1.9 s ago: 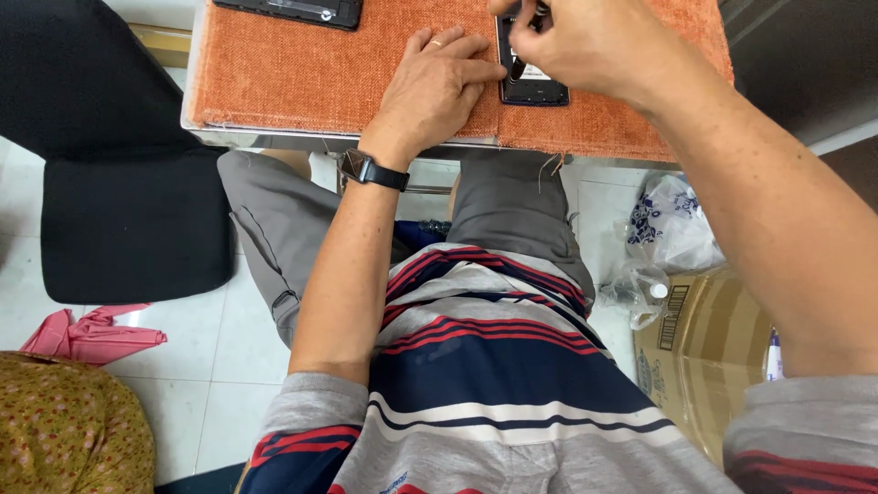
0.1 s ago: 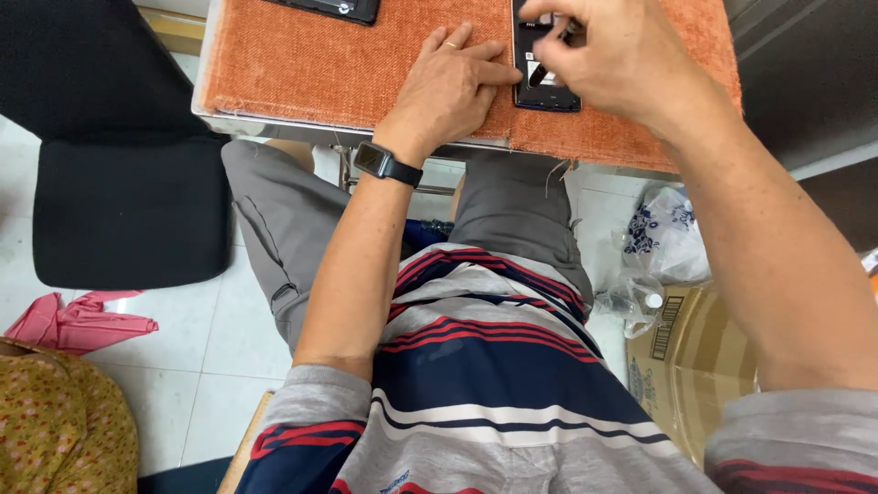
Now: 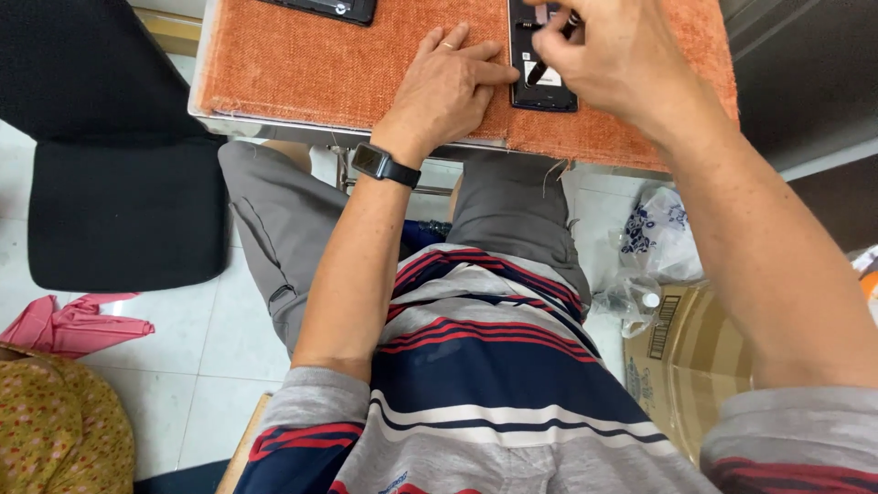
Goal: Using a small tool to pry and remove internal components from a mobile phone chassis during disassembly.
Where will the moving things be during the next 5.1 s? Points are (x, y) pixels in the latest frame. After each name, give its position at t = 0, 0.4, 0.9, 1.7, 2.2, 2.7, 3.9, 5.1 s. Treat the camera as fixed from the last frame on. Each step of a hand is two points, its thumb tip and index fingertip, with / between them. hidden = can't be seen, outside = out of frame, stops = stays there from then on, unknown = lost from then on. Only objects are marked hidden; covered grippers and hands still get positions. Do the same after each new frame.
left hand: (487, 77)/(518, 80) (491, 74)/(516, 79) (485, 76)/(509, 78) (481, 74)/(502, 79) (785, 370)/(801, 296) (803, 448)/(809, 408) unknown

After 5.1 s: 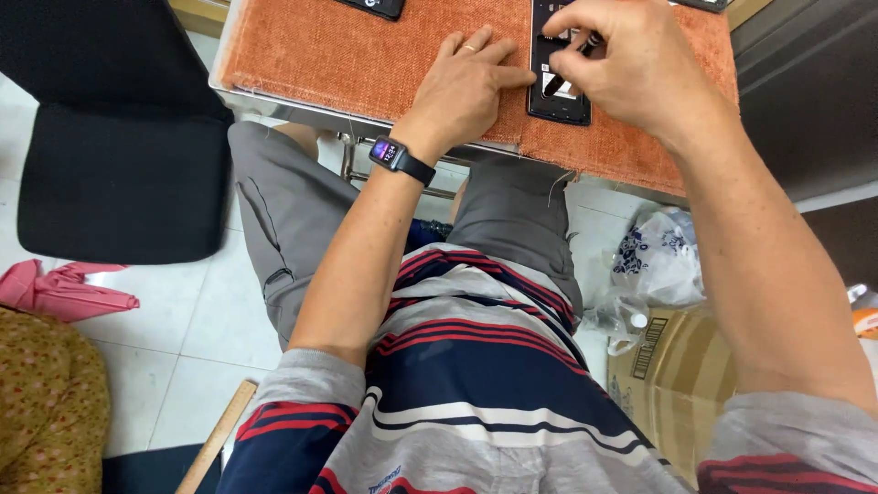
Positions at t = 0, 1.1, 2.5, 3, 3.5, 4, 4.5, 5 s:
small black screwdriver: (572, 65) (574, 65) (571, 68) (578, 64) (574, 67) (577, 69) (581, 71) (591, 67)
left hand: (490, 79)/(536, 80) (514, 81)/(534, 72) stops
right hand: (568, 55)/(548, 32) (576, 54)/(549, 26) (573, 66)/(541, 35) (571, 44)/(561, 24) (574, 61)/(549, 19) (570, 54)/(556, 26) (583, 64)/(552, 29) (589, 51)/(580, 27)

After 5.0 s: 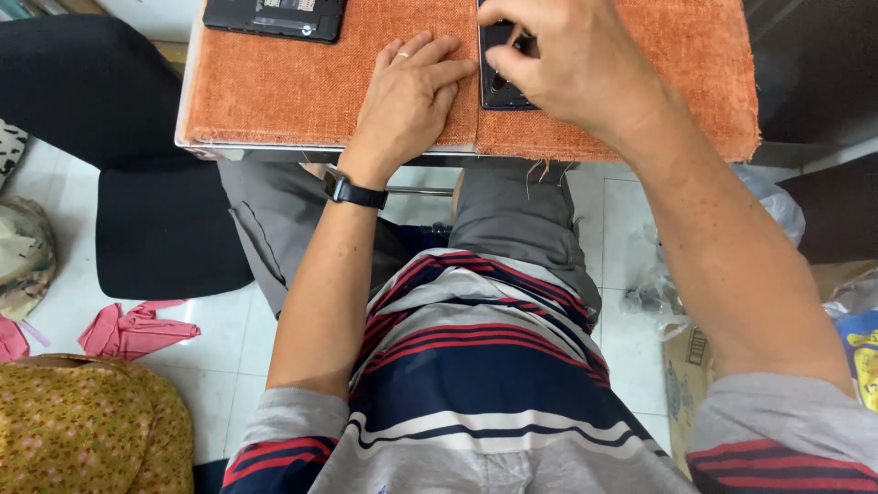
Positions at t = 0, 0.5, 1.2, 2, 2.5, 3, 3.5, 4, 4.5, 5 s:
small black screwdriver: (510, 56) (513, 60) (497, 62) (500, 63) (501, 62) (495, 60) (496, 56) (497, 57) (490, 57) (495, 50)
left hand: (452, 82)/(476, 70) (450, 82)/(477, 70) (448, 80)/(472, 68) (450, 79)/(477, 68) (451, 79)/(477, 73) (447, 80)/(480, 73) (445, 83)/(475, 77) (448, 79)/(472, 76) (447, 82)/(478, 69) (514, 119)/(484, 58)
right hand: (504, 40)/(486, 19) (513, 45)/(476, 25) (496, 52)/(460, 23) (496, 53)/(457, 28) (498, 55)/(461, 28) (484, 50)/(459, 31) (495, 48)/(468, 33) (494, 50)/(470, 28) (481, 35)/(471, 32) (489, 27)/(459, 15)

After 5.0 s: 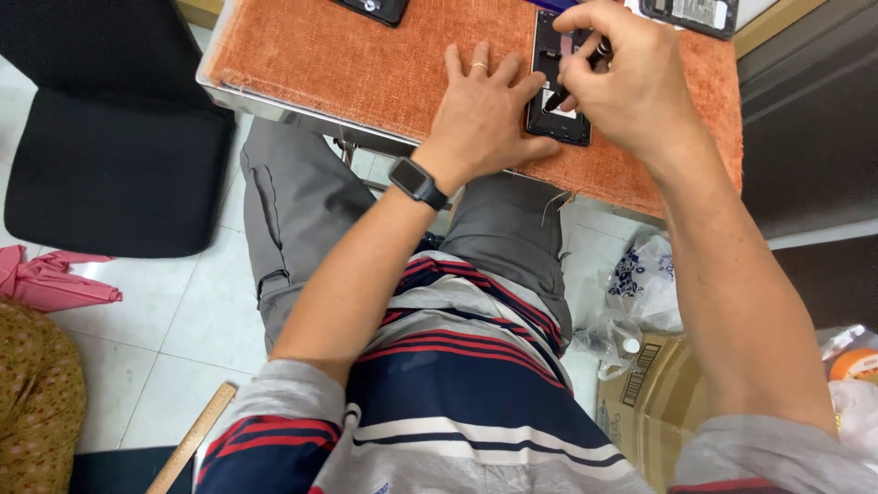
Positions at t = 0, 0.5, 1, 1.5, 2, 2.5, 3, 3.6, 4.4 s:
small black screwdriver: (576, 77) (581, 79) (568, 79) (568, 84) (556, 79) (557, 79) (565, 80) stops
left hand: (559, 145)/(540, 82) (548, 144)/(543, 90) (545, 155)/(540, 105) (528, 166)/(540, 101) (525, 161)/(533, 98) (528, 168)/(538, 96) (526, 163)/(533, 101) (521, 158)/(527, 108) (522, 158)/(527, 106)
right hand: (578, 54)/(553, 35) (578, 63)/(564, 35) (569, 73)/(538, 37) (563, 70)/(553, 59) (557, 70)/(522, 46) (554, 60)/(529, 53) (561, 77)/(538, 48) (556, 77)/(530, 41) (559, 71)/(542, 56)

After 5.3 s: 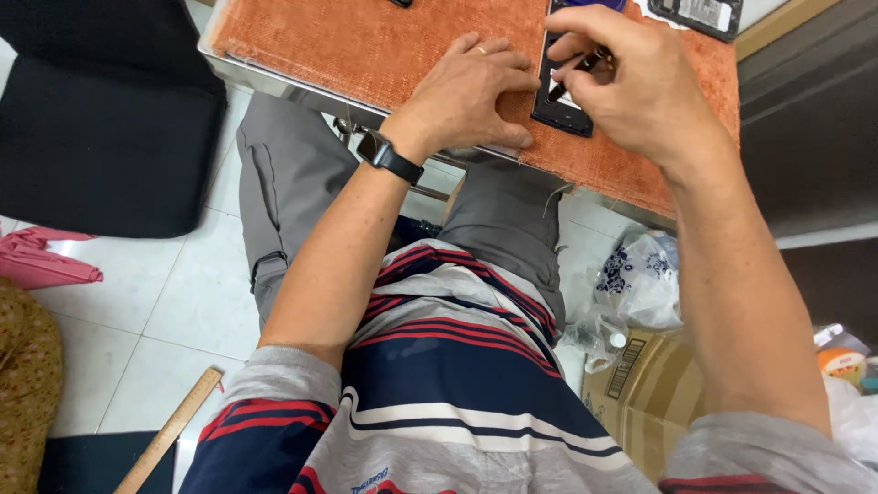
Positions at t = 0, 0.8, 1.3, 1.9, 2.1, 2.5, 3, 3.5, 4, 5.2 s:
right hand: (575, 68)/(549, 27) (574, 54)/(557, 37) (579, 65)/(554, 27) (573, 68)/(558, 30) (573, 72)/(553, 55) (570, 64)/(558, 37) (568, 55)/(555, 31) (584, 72)/(562, 35) (576, 74)/(550, 40) (570, 66)/(560, 30)

